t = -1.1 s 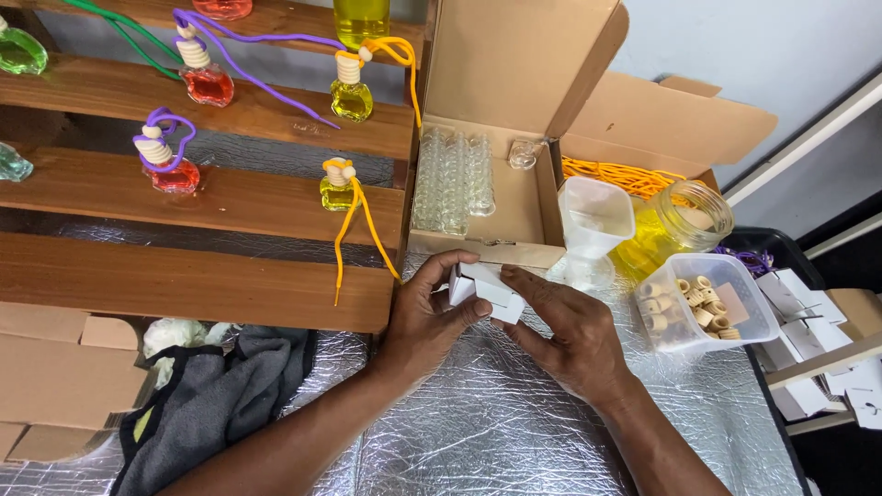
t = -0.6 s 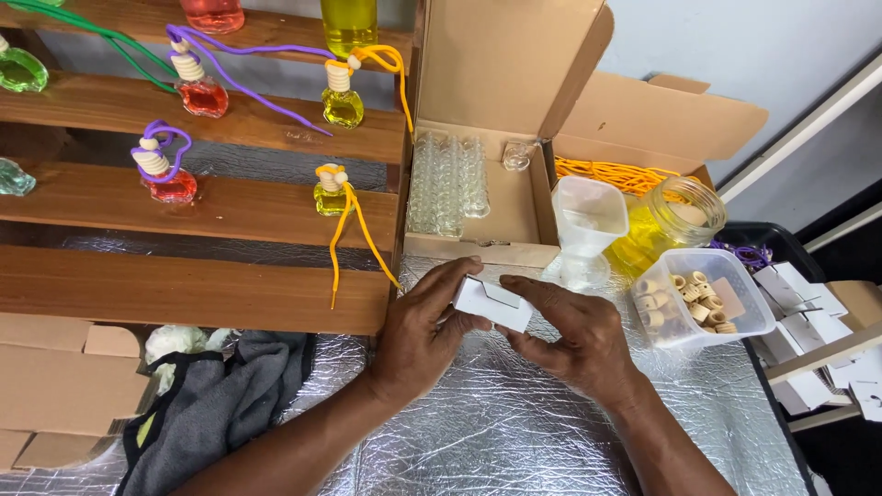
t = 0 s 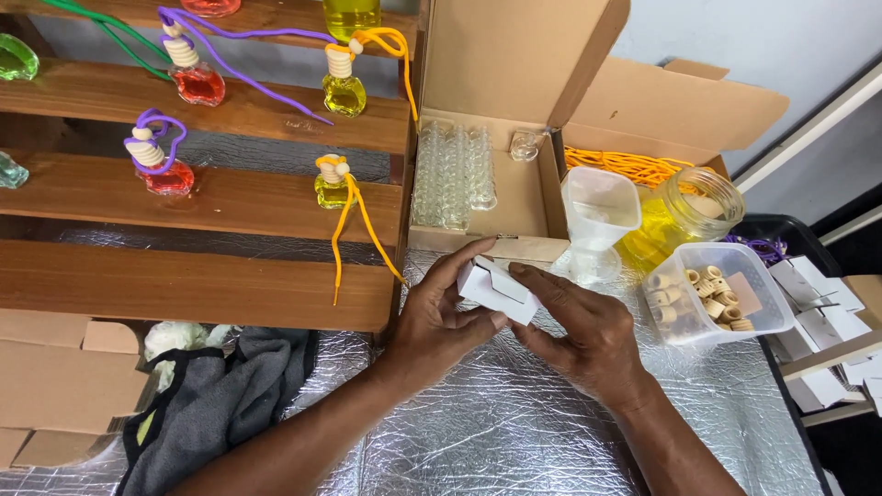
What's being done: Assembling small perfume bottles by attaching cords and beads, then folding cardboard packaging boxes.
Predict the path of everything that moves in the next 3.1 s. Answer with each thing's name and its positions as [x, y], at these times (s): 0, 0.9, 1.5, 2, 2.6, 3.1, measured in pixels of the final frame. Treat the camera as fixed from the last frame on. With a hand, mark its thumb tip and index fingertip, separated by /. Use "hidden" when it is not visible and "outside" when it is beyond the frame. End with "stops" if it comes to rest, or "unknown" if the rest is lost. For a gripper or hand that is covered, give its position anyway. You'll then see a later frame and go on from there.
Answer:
left hand: [504, 323]/[490, 242] [513, 320]/[490, 247] [508, 322]/[493, 246] [509, 325]/[494, 249] [493, 292]/[495, 245] [480, 301]/[500, 259]
right hand: [509, 313]/[511, 270] [512, 310]/[507, 271] [511, 302]/[509, 266] [511, 303]/[506, 270] [491, 332]/[474, 285] [493, 302]/[492, 271]

